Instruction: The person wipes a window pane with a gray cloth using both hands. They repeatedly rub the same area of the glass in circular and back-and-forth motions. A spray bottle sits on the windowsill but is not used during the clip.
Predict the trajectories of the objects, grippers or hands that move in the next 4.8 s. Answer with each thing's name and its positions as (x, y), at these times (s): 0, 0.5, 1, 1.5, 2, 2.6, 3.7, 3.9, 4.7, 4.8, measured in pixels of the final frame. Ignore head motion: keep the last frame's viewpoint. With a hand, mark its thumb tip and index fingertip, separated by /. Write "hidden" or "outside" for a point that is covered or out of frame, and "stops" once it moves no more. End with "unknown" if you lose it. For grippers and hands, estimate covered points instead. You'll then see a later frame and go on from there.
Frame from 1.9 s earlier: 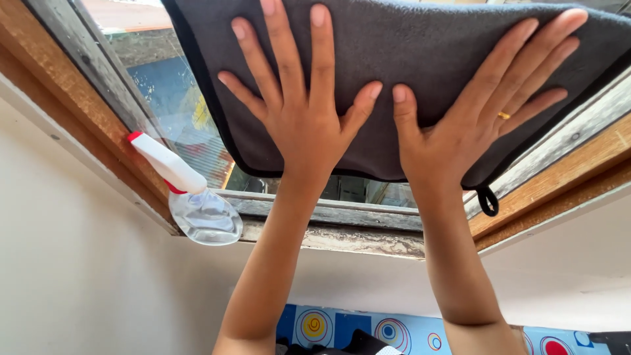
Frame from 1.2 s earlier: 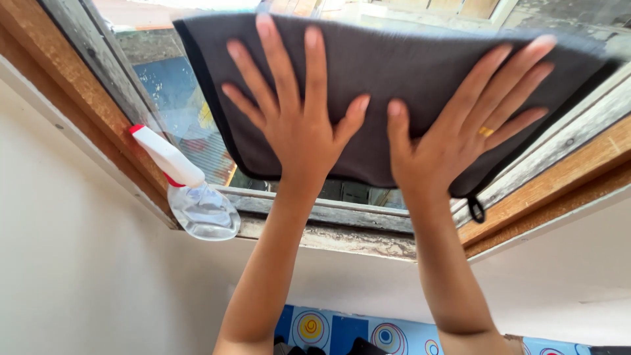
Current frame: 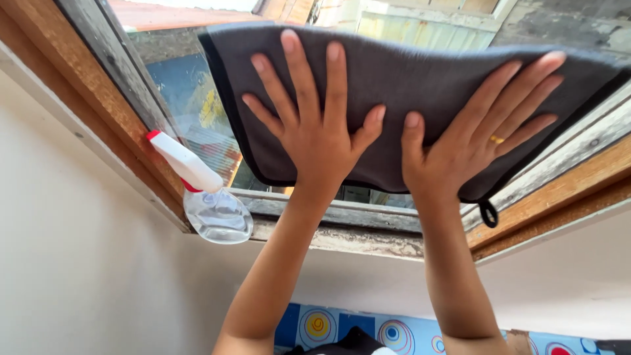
gray cloth with black trim: (391, 113) (393, 109) (374, 154) (383, 123) (361, 152) (356, 172) (363, 154) (364, 130) (351, 150) (362, 136)
left hand: (387, 107)/(335, 49) (375, 100)/(328, 42) (353, 137)/(332, 92) (340, 138)/(312, 97) (321, 150)/(294, 118) (314, 165)/(293, 135) (317, 161)/(283, 130) (321, 158)/(289, 126) (306, 169)/(274, 141) (317, 159)/(281, 126)
right hand: (410, 116)/(511, 70) (422, 102)/(490, 47) (397, 133)/(430, 85) (407, 105)/(505, 50) (392, 137)/(412, 94) (385, 148)/(410, 108) (370, 134)/(415, 81) (374, 99)/(440, 35) (366, 127)/(394, 78) (383, 113)/(429, 60)

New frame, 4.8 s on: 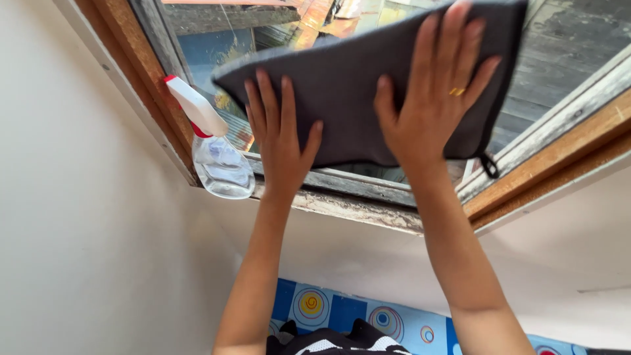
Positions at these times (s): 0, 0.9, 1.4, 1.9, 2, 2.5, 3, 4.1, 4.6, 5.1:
gray cloth with black trim: (363, 97) (418, 43) (423, 44) (422, 52) (422, 53) (413, 73) (402, 81) (392, 105) (396, 99) (391, 117)
left hand: (320, 118)/(288, 81) (372, 40)/outside (405, 47)/outside (399, 58)/outside (399, 62)/outside (392, 79)/(373, 20) (383, 86)/(365, 33) (371, 108)/(353, 62) (370, 105)/(350, 58) (368, 120)/(354, 78)
right hand: (383, 73)/(431, 22) (457, 30)/outside (421, 45)/outside (425, 58)/outside (424, 61)/(516, 2) (420, 78)/(501, 24) (416, 87)/(490, 43) (414, 118)/(471, 86) (414, 107)/(482, 69) (416, 128)/(469, 95)

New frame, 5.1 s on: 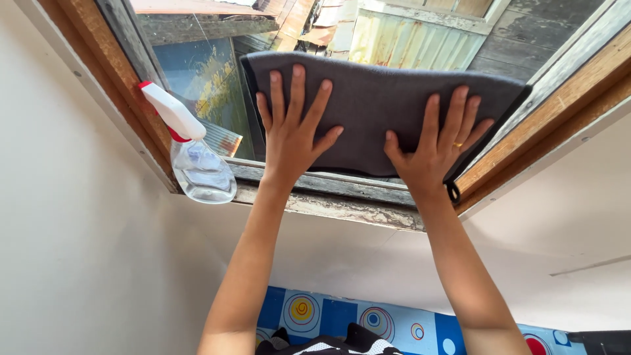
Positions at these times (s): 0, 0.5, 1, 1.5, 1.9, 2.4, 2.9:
gray cloth with black trim: (365, 120) (372, 75) (362, 74) (351, 108) (349, 126) (351, 198) (351, 200)
left hand: (344, 124)/(328, 84) (347, 86)/(321, 33) (334, 74)/(312, 19) (334, 101)/(316, 55) (338, 121)/(322, 82) (329, 191)/(325, 186) (320, 201)/(315, 189)
right hand: (389, 130)/(435, 97) (393, 91)/(448, 42) (377, 84)/(418, 28) (397, 115)/(409, 89) (398, 133)/(404, 114) (373, 203)/(376, 198) (379, 210)/(382, 196)

